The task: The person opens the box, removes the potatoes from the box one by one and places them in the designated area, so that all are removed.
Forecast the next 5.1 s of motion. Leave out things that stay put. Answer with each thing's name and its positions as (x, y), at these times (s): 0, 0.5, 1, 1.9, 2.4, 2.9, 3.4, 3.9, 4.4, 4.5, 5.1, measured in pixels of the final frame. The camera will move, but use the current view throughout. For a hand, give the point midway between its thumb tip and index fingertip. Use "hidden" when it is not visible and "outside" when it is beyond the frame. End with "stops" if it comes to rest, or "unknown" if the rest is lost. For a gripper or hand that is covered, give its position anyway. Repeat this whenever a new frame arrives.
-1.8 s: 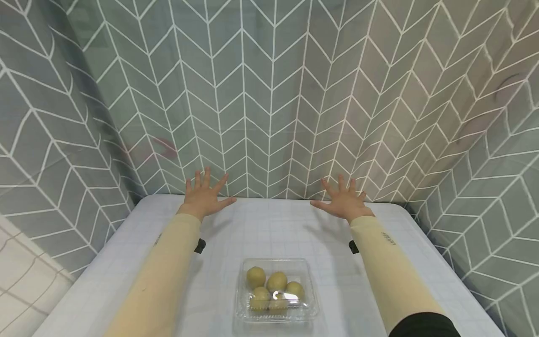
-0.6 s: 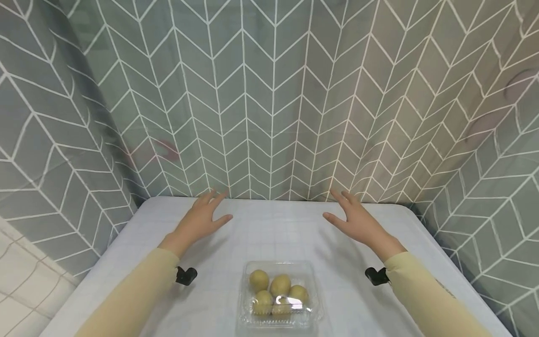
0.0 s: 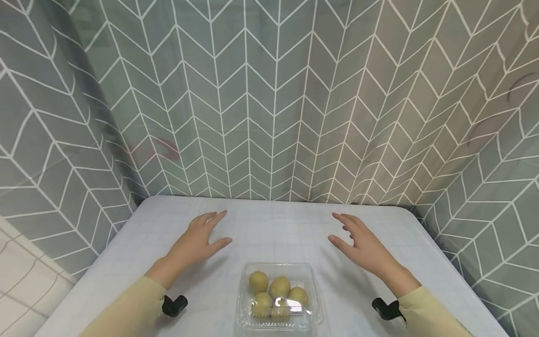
clear plastic clamshell box: (279, 297) (279, 297) (279, 297) (279, 297) (279, 296) (279, 295) (280, 294) (279, 293) (280, 292) (280, 290) (280, 280)
left hand: (225, 225) (227, 238) (230, 256) (245, 294) (250, 306) (249, 303) (247, 301) (246, 295) (247, 290) (246, 287) (248, 245)
right hand: (331, 227) (327, 244) (324, 265) (315, 298) (312, 308) (312, 309) (312, 308) (312, 306) (313, 296) (314, 291) (313, 243)

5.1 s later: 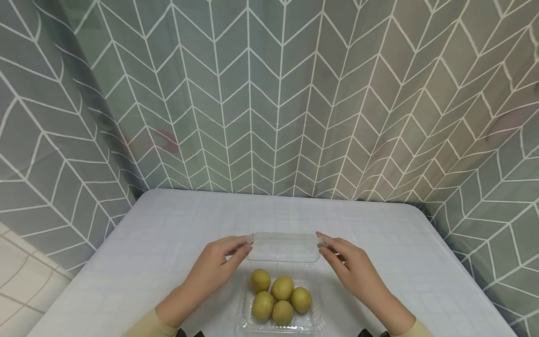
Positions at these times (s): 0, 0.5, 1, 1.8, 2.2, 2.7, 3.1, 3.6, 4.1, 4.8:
left hand: (249, 246) (249, 235) (249, 245) (246, 265) (245, 280) (245, 292) stops
right hand: (318, 245) (314, 232) (307, 247) (307, 254) (307, 254) (308, 253) (309, 251) (309, 268) (298, 299) (293, 303)

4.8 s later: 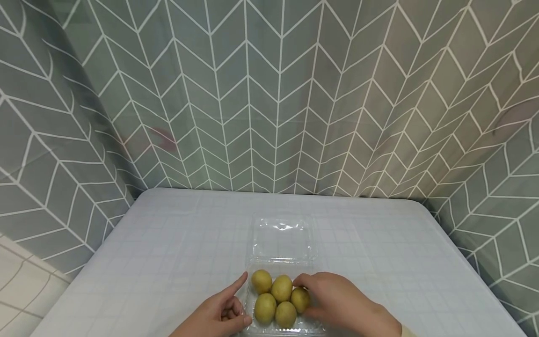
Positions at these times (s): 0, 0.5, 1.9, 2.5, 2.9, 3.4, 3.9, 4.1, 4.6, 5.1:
small round yellow potato: (301, 300) (301, 296) (317, 264) (336, 250) (348, 245) (354, 244) stops
right hand: (296, 305) (295, 301) (315, 269) (333, 250) (345, 244) (352, 243) stops

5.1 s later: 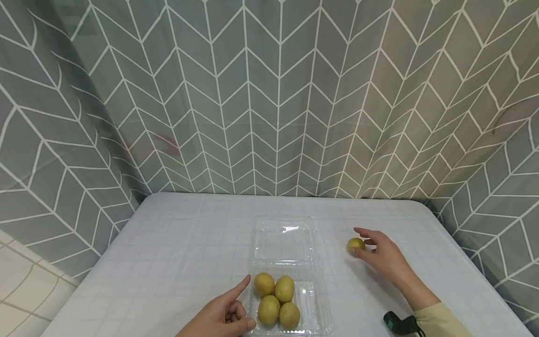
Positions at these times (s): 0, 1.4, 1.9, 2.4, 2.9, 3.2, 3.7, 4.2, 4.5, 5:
oval yellow potato: (285, 288) (285, 288) (285, 288) (284, 290) (284, 292) (285, 292) (285, 293) (286, 289) (285, 286) (292, 276)
right hand: (353, 241) (297, 271) (282, 287) (277, 292) (275, 296) (275, 297) (275, 298) (279, 297) (280, 292) (287, 282)

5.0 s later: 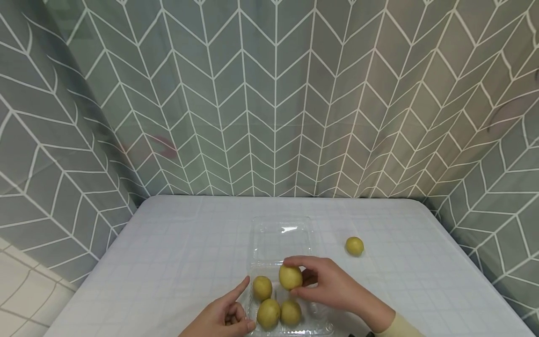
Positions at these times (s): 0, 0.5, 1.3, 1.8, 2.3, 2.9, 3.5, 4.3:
oval yellow potato: (291, 276) (308, 265) (345, 246) (366, 239) (380, 238) (387, 242) stops
right hand: (286, 282) (304, 269) (342, 249) (365, 239) (381, 237) (387, 243) stops

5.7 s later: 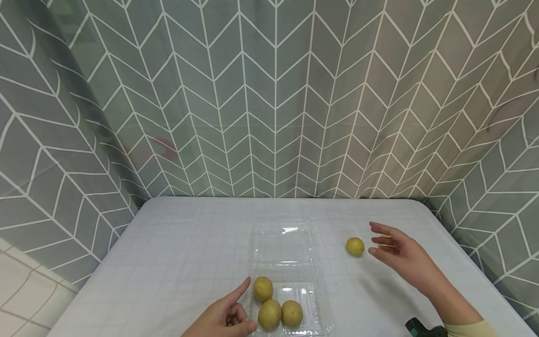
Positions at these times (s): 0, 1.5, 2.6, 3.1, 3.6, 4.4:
right hand: (370, 237) (314, 274) (291, 306) (288, 314) (286, 317) (284, 320)

